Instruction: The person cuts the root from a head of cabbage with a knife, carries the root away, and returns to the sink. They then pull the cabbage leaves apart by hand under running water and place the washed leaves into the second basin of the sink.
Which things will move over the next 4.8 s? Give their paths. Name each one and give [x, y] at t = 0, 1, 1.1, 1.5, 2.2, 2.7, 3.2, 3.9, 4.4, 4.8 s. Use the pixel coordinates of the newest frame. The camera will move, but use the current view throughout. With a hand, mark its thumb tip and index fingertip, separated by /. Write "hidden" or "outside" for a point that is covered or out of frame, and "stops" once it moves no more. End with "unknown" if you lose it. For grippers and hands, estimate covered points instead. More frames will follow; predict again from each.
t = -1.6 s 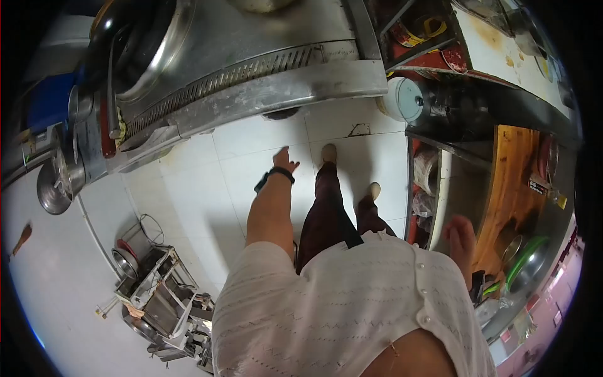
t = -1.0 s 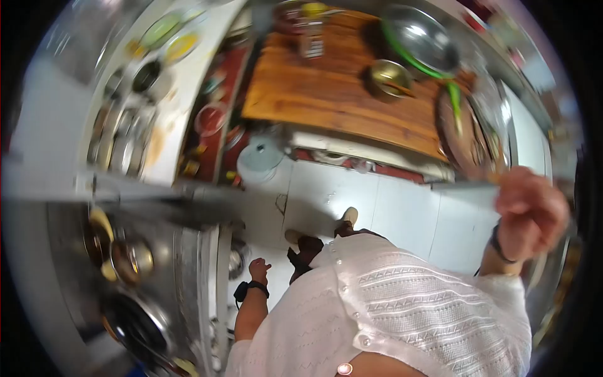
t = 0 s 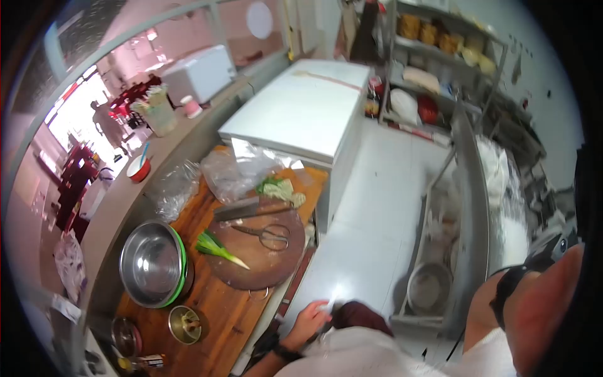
left hand: [325, 314]/[327, 304] [405, 147]/[407, 148] [402, 132]/[404, 133] [407, 110]/[409, 111] [426, 92]/[427, 93] [460, 100]/[462, 102] [496, 112]/[497, 114] [524, 117]/[525, 118] [517, 123]/[515, 124] [512, 141]/[510, 142]
right hand: [521, 340]/[522, 345] [470, 75]/[471, 77] [459, 63]/[460, 66] [438, 45]/[440, 47] [442, 59]/[442, 55] [463, 77]/[463, 77] [499, 101]/[500, 100] [524, 119]/[524, 119] [522, 123]/[522, 123] [520, 124]/[519, 123]

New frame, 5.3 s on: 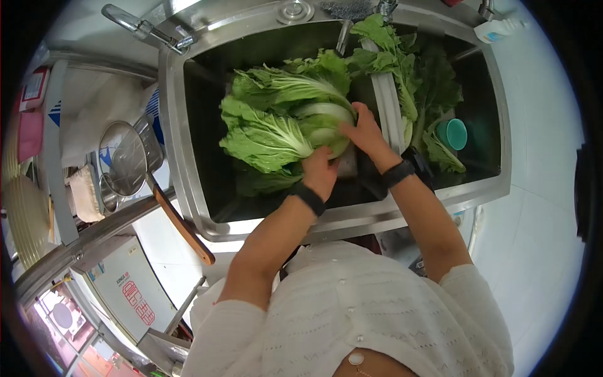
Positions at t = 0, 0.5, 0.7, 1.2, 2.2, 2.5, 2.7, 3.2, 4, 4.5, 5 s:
napa cabbage head: [297, 113] [285, 140] [276, 150] [273, 130] [285, 132] [282, 134] [279, 126] [272, 109] [306, 128] [302, 120] [322, 113]
bunch of large outer cabbage leaves: [266, 137] [213, 127] [188, 172] [111, 213] [215, 162] [212, 169] [200, 156] [174, 138] [241, 123] [211, 110] [186, 104]
left hand: [332, 156]/[327, 146] [271, 184]/[273, 160] [255, 197]/[263, 175] [201, 112]/[208, 110] [250, 157]/[246, 157] [246, 159]/[261, 148] [240, 148]/[250, 138] [237, 144]/[232, 131] [269, 152]/[254, 135] [259, 138]/[246, 126] [239, 122]/[237, 117]
right hand: [340, 123]/[353, 102] [304, 121]/[313, 124] [285, 139]/[314, 120] [346, 129]/[341, 120] [308, 150]/[318, 139] [305, 164]/[310, 154] [318, 162]/[323, 158] [308, 171]/[312, 171] [277, 147]/[310, 118] [303, 131]/[331, 112] [341, 132]/[345, 131]

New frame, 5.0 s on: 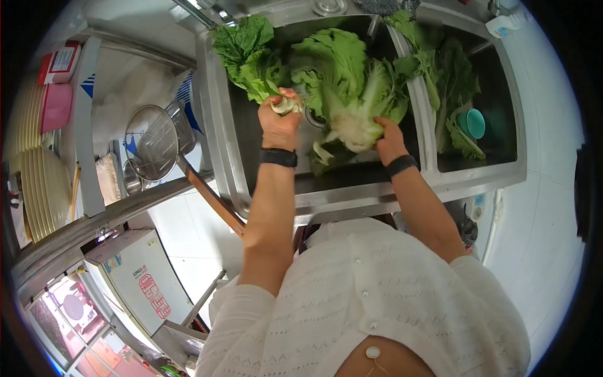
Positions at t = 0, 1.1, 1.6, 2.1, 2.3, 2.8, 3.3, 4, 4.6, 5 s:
napa cabbage head: [356, 99] [349, 95] [343, 92] [343, 99] [345, 90] [356, 95] [358, 102] [358, 103] [361, 117] [358, 113]
bunch of large outer cabbage leaves: [254, 66] [281, 100] [281, 100] [281, 100] [281, 100] hidden hidden hidden hidden hidden
light green cabbage leaf: hidden hidden hidden hidden [300, 50] [288, 75] [242, 74] hidden hidden hidden
green cabbage leaf: hidden hidden hidden hidden hidden hidden hidden [302, 102] [238, 111] [241, 126]
chrome gooseneck faucet with lever: [209, 14] outside [215, 30] stops
left hand: [285, 100]/[282, 95] [223, 14]/[213, 8] [263, 56]/[254, 47] [309, 111]/[316, 113] [315, 117]/[315, 112] [317, 124]/[297, 106] [299, 109]/[285, 103] [316, 140]/[316, 140] [290, 141]/[292, 144] [290, 153]/[287, 158]
right hand: [375, 115]/[377, 116] [358, 95]/[361, 97] [351, 95]/[355, 99] [351, 110]/[360, 95] [359, 118]/[367, 98] [343, 117]/[365, 106] [354, 110]/[373, 107] [350, 131]/[367, 114] [360, 135]/[363, 127] [371, 111]/[371, 107]

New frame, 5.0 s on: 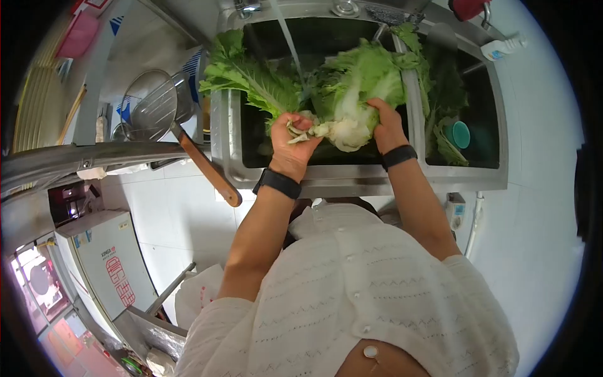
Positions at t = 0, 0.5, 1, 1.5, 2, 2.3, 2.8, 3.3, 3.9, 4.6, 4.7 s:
napa cabbage head: [358, 99] [366, 93] [360, 95] [366, 103] [370, 84] [371, 91] [384, 93] [387, 104] [370, 81] [371, 93] [363, 90]
green cabbage leaf: [256, 83] [283, 91] hidden hidden hidden hidden hidden hidden hidden hidden hidden
narrow cabbage leaf: hidden hidden [268, 93] [279, 91] [291, 99] [291, 99] hidden hidden hidden hidden hidden
pale green cabbage leaf: hidden hidden hidden hidden [313, 74] [317, 65] [301, 89] [294, 92] [289, 96] hidden hidden
left hand: [297, 115]/[293, 120] [319, 114]/[295, 114] [323, 137]/[325, 134] [321, 108]/[302, 113] [337, 118]/[338, 120] [341, 124]/[341, 123] [329, 115]/[322, 119] [303, 102]/[310, 106] [338, 102]/[351, 111] [306, 100]/[315, 103] [307, 98]/[318, 100]
right hand: [371, 97]/[370, 96] [376, 101]/[380, 88] [359, 113]/[372, 101] [374, 106]/[382, 95] [366, 106]/[379, 94] [356, 120]/[368, 107] [369, 122]/[389, 112] [392, 118]/[394, 115] [364, 107]/[375, 89] [376, 106]/[372, 100] [371, 99]/[366, 93]

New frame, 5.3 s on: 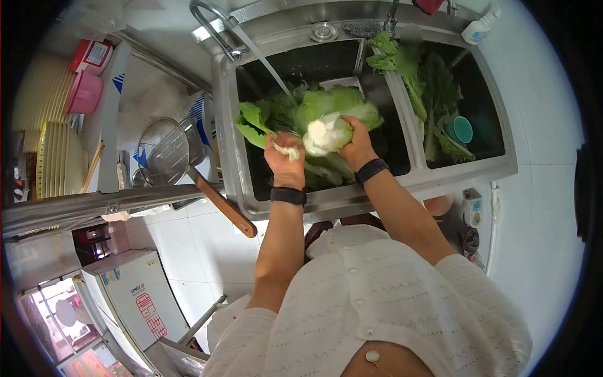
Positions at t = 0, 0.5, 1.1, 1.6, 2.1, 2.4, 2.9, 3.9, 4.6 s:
napa cabbage head: [334, 118] [369, 107] [335, 165] stops
bunch of pale cabbage leaves: [262, 127] [270, 129] [264, 141] [261, 149] [262, 138] [268, 136] [269, 133] [262, 127] [262, 127]
round metal drain stopper: [323, 33] [323, 33] [323, 33] [323, 33] [323, 33] [323, 33] [315, 39] [346, 130] [336, 134]
left hand: [268, 132]/[275, 139] [283, 153]/[286, 158] [289, 175]/[256, 160] [283, 176]/[254, 170] [280, 166]/[258, 151] [283, 168]/[260, 153] [281, 166]/[259, 147] [316, 131]/[318, 130] [324, 141]/[320, 125]
right hand: [343, 115]/[337, 115] [364, 110]/[365, 103] [337, 127]/[339, 126] [322, 149]/[320, 146] [321, 144]/[324, 146] [346, 65]/[346, 53] [319, 43]/[314, 33] [354, 138]/[352, 134] [343, 134]/[340, 130]

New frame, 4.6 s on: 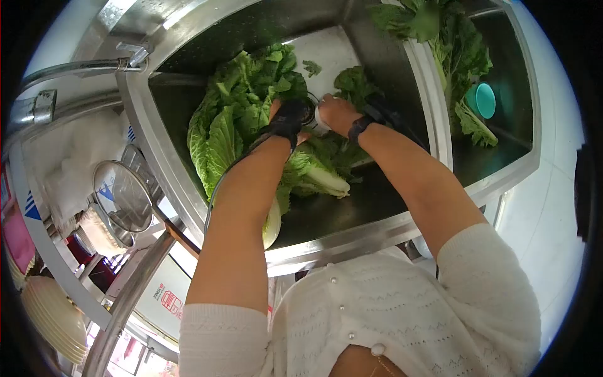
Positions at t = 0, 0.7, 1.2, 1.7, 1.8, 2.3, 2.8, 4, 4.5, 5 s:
napa cabbage head: [320, 174] [320, 174] [320, 174] [260, 149] [268, 160] [311, 156] [330, 177] [365, 72] [336, 97] [282, 148]
bunch of pale cabbage leaves: [215, 146] [215, 146] [231, 178] hidden hidden hidden hidden hidden hidden hidden
bunch of inner cabbage leaves: hidden hidden hidden hidden hidden hidden [206, 252] [250, 294] [228, 261] [211, 208]
left hand: [306, 138]/[297, 111] [301, 146]/[292, 118] [253, 239]/[224, 225] [244, 238]/[215, 225] [225, 243]/[252, 219] [324, 265]/[295, 221] [277, 286]/[315, 232] [283, 297]/[252, 289] [278, 276]/[260, 248] [310, 239]/[314, 236]
right hand: [331, 116]/[326, 110] [302, 112]/[297, 103] [263, 213]/[278, 206] [264, 199]/[261, 188] [284, 223]/[273, 210] [349, 285]/[347, 223] [366, 292]/[359, 224] [394, 113]/[373, 102] [313, 262]/[307, 234] [315, 204]/[297, 175]

